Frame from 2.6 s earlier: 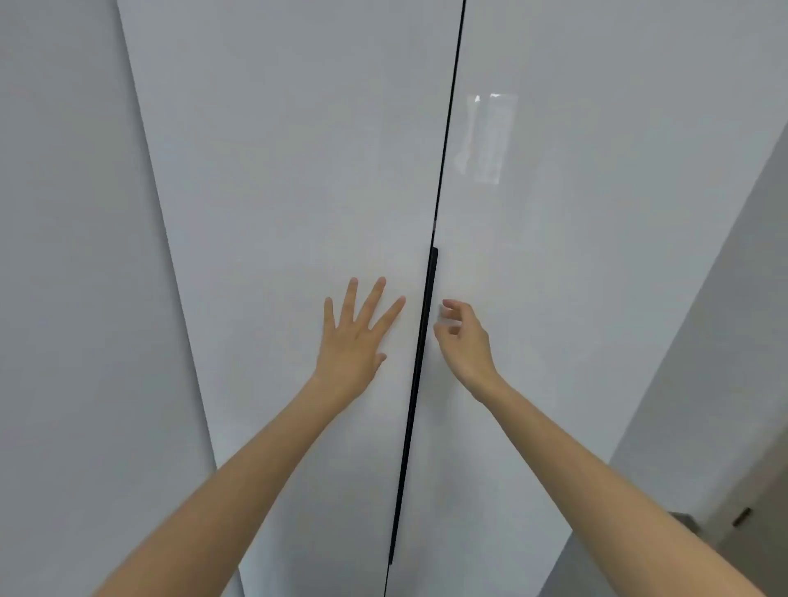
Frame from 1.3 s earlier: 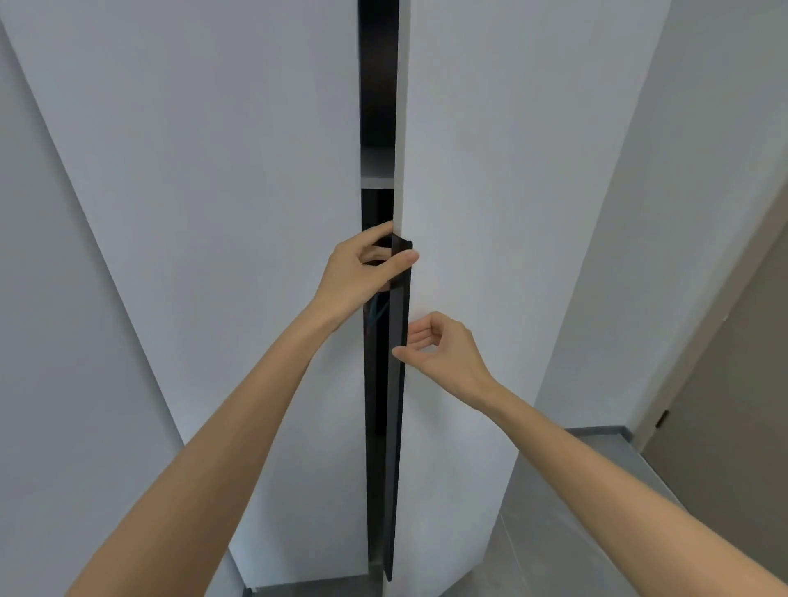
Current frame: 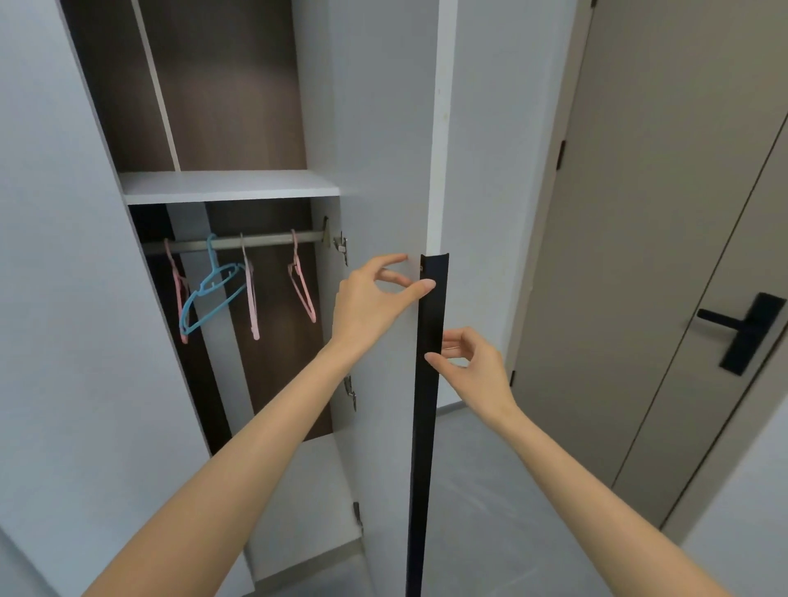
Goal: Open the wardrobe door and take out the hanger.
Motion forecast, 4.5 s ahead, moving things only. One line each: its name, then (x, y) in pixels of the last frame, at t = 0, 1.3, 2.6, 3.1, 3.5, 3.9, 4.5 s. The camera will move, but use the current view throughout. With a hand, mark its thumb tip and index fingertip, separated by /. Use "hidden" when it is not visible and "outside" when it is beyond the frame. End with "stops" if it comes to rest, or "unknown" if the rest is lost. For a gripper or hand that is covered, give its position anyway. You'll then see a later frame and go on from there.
white wardrobe door with black handle: (384, 308) (259, 401) stops
plain white wardrobe door: (86, 332) (86, 332) (5, 329) outside outside outside outside
left hand: (431, 275)/(408, 250) (97, 300)/(79, 260) (23, 298)/outside outside outside outside outside
right hand: (428, 354)/(436, 335) (139, 299)/(150, 278) (60, 404)/(57, 380) outside outside outside outside

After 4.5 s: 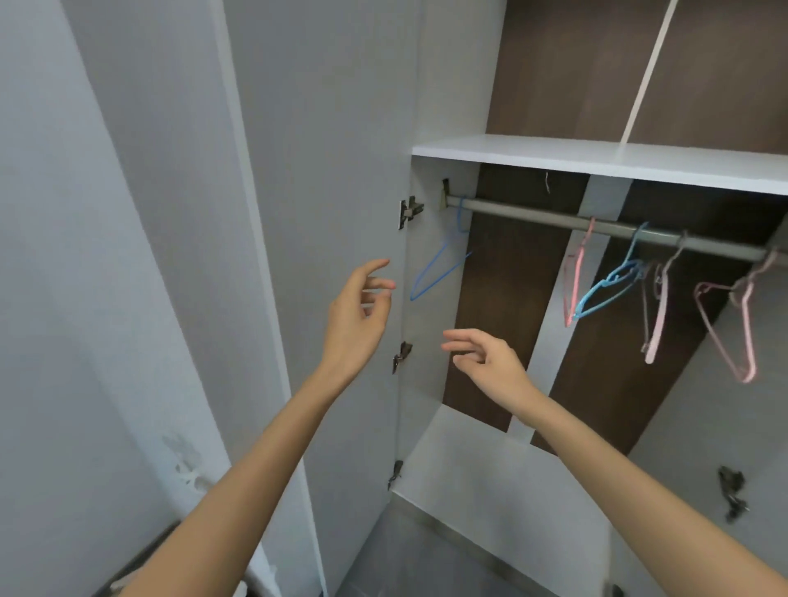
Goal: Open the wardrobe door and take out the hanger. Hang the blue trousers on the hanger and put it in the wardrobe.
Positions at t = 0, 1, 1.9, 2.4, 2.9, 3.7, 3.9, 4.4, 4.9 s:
light blue plastic hanger: (612, 283) (608, 288) (635, 283) (657, 332) (619, 475) outside outside outside outside
left hand: (382, 292)/(391, 262) (578, 290)/(572, 279) (585, 282)/(578, 260) (595, 308)/(590, 280) (562, 422)/(560, 381) outside outside outside outside
right hand: (457, 360)/(442, 337) (596, 281)/(619, 272) (632, 274)/(643, 261) (665, 331)/(662, 316) (663, 486)/(640, 473) outside outside outside outside

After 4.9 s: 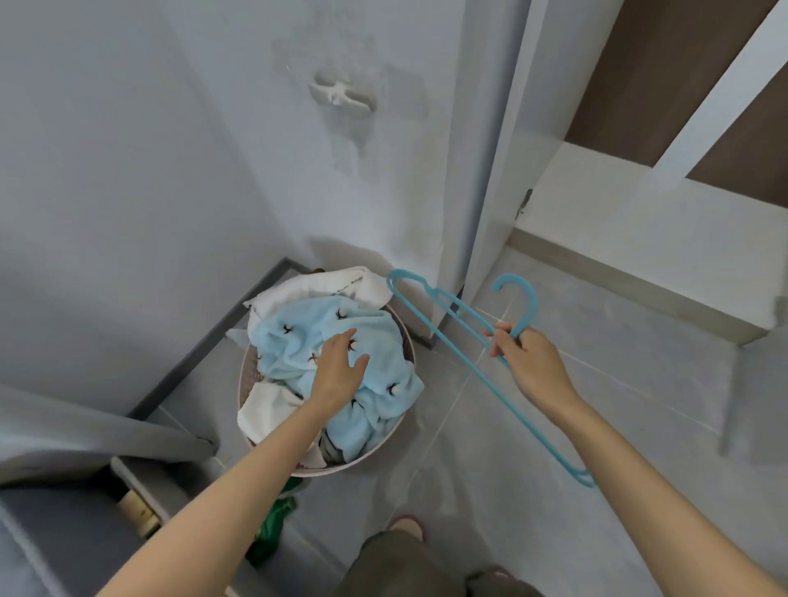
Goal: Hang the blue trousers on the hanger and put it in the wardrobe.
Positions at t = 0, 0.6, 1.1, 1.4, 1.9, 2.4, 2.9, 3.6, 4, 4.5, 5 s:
light blue plastic hanger: (486, 357) (466, 383) (425, 424) (350, 439) (382, 382) (442, 420) (215, 509) (266, 475) (281, 453) (310, 462) (405, 514)
light blue patterned trousers: (339, 367) (295, 420) outside hidden hidden hidden hidden hidden hidden hidden hidden
left hand: (366, 353)/(351, 327) (356, 348)/(352, 330) (335, 364)/(329, 341) (266, 374)/(259, 343) (281, 417)/(279, 377) (162, 346)/(191, 357) (96, 343)/(107, 352) (125, 310)/(138, 314) (106, 351)/(83, 269) (235, 450)/(225, 407) (252, 335)/(231, 371)
right hand: (498, 331)/(490, 353) (479, 364)/(469, 376) (370, 432)/(389, 373) (299, 426)/(315, 422) (332, 365)/(324, 355) (377, 367)/(390, 356) (118, 503)/(169, 431) (189, 492)/(221, 437) (239, 416)/(234, 422) (261, 411)/(263, 427) (389, 447)/(371, 393)

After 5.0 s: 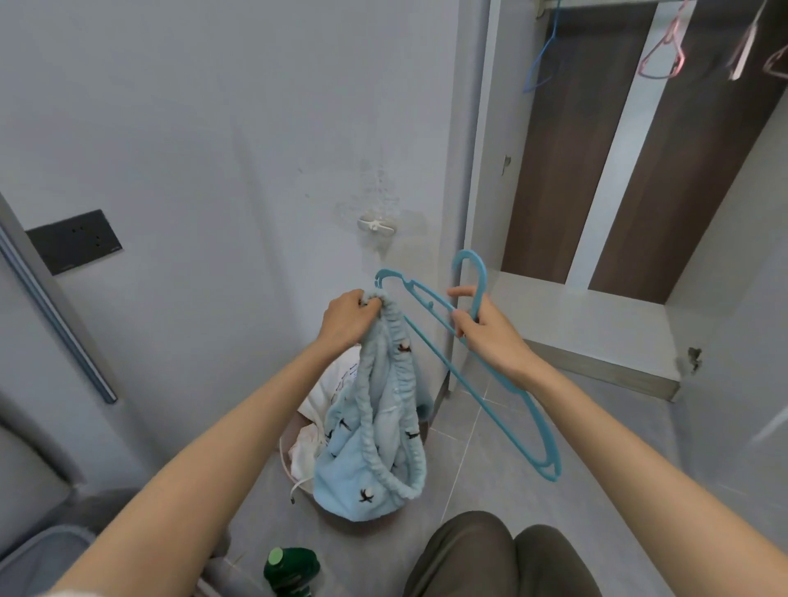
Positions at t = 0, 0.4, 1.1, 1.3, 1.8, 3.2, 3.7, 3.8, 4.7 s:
light blue plastic hanger: (465, 351) (527, 389) (514, 391) (499, 372) (532, 324) (402, 333) (405, 283) (406, 256) (398, 347)
light blue patterned trousers: (373, 425) (383, 424) (394, 422) (413, 407) (430, 366) (387, 391) (373, 383) (378, 376) (371, 410)
left hand: (374, 300)/(366, 315) (389, 306)/(382, 306) (427, 296)/(419, 302) (445, 283)/(439, 286) (476, 252)/(475, 244) (324, 329)/(346, 312) (320, 290)/(329, 287) (314, 279)/(326, 279) (318, 332)/(331, 329)
right hand: (456, 310)/(445, 294) (528, 355)/(510, 351) (509, 358)/(493, 352) (495, 334)/(481, 333) (545, 289)/(536, 281) (537, 362)/(518, 337) (491, 335)/(480, 328) (497, 330)/(482, 326) (521, 371)/(512, 374)

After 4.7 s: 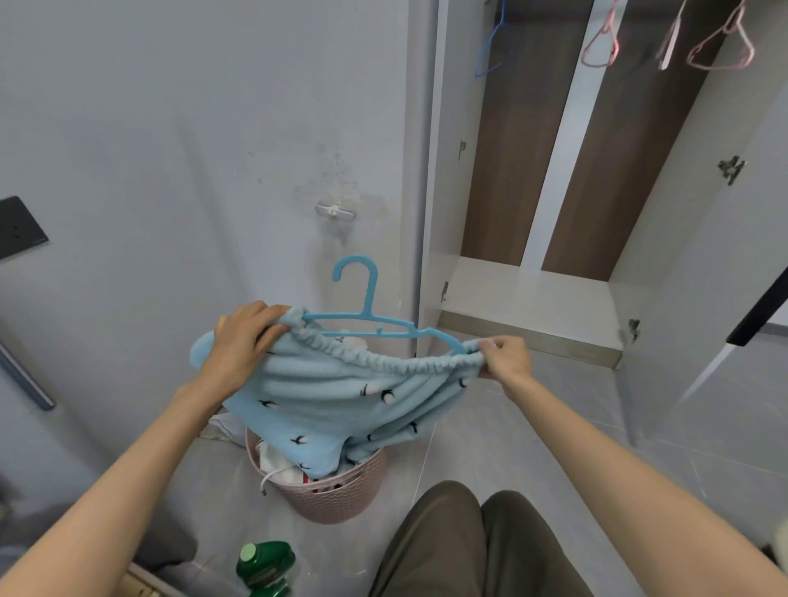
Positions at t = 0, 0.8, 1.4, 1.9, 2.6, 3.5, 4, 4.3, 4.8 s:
light blue plastic hanger: (363, 330) (382, 344) (374, 338) (371, 366) (358, 330) (356, 224) (428, 145) (492, 63) outside
light blue patterned trousers: (339, 394) (319, 405) (334, 407) (335, 410) (323, 394) (339, 342) (397, 294) (461, 199) outside
left hand: (279, 319)/(293, 315) (302, 327)/(311, 320) (293, 324)/(304, 317) (301, 347)/(307, 342) (269, 322)/(281, 316) (208, 202)/(227, 201) (334, 139)/(335, 107) (398, 60)/(394, 50) outside
right hand: (483, 346)/(474, 350) (405, 439)/(422, 428) (463, 402)/(461, 395) (465, 351)/(448, 336) (423, 332)/(417, 311) (418, 213)/(418, 211) (490, 131)/(491, 129) (554, 44)/(550, 46) outside

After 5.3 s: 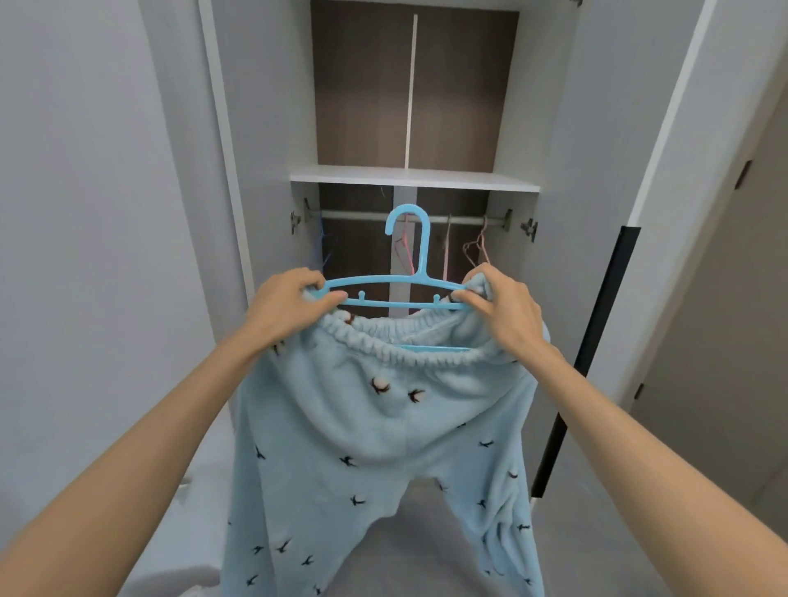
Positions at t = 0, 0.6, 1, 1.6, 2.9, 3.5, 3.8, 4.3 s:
light blue plastic hanger: (412, 302) (420, 320) (418, 333) (404, 310) (435, 303) (451, 309) (464, 318) (444, 294)
light blue patterned trousers: (388, 443) (398, 455) (390, 442) (391, 433) (421, 421) (430, 434) (454, 432) (454, 385)
left hand: (342, 289)/(326, 299) (353, 304)/(342, 322) (363, 322)/(345, 335) (337, 303)/(331, 314) (378, 292)/(384, 269) (397, 277)/(404, 288) (422, 282)/(428, 282) (396, 281)/(400, 262)
right hand: (458, 289)/(465, 291) (513, 330)/(530, 321) (506, 309)/(512, 309) (458, 326)/(476, 302) (482, 313)/(491, 331) (483, 306)/(487, 312) (477, 307)/(465, 319) (452, 286)/(445, 295)

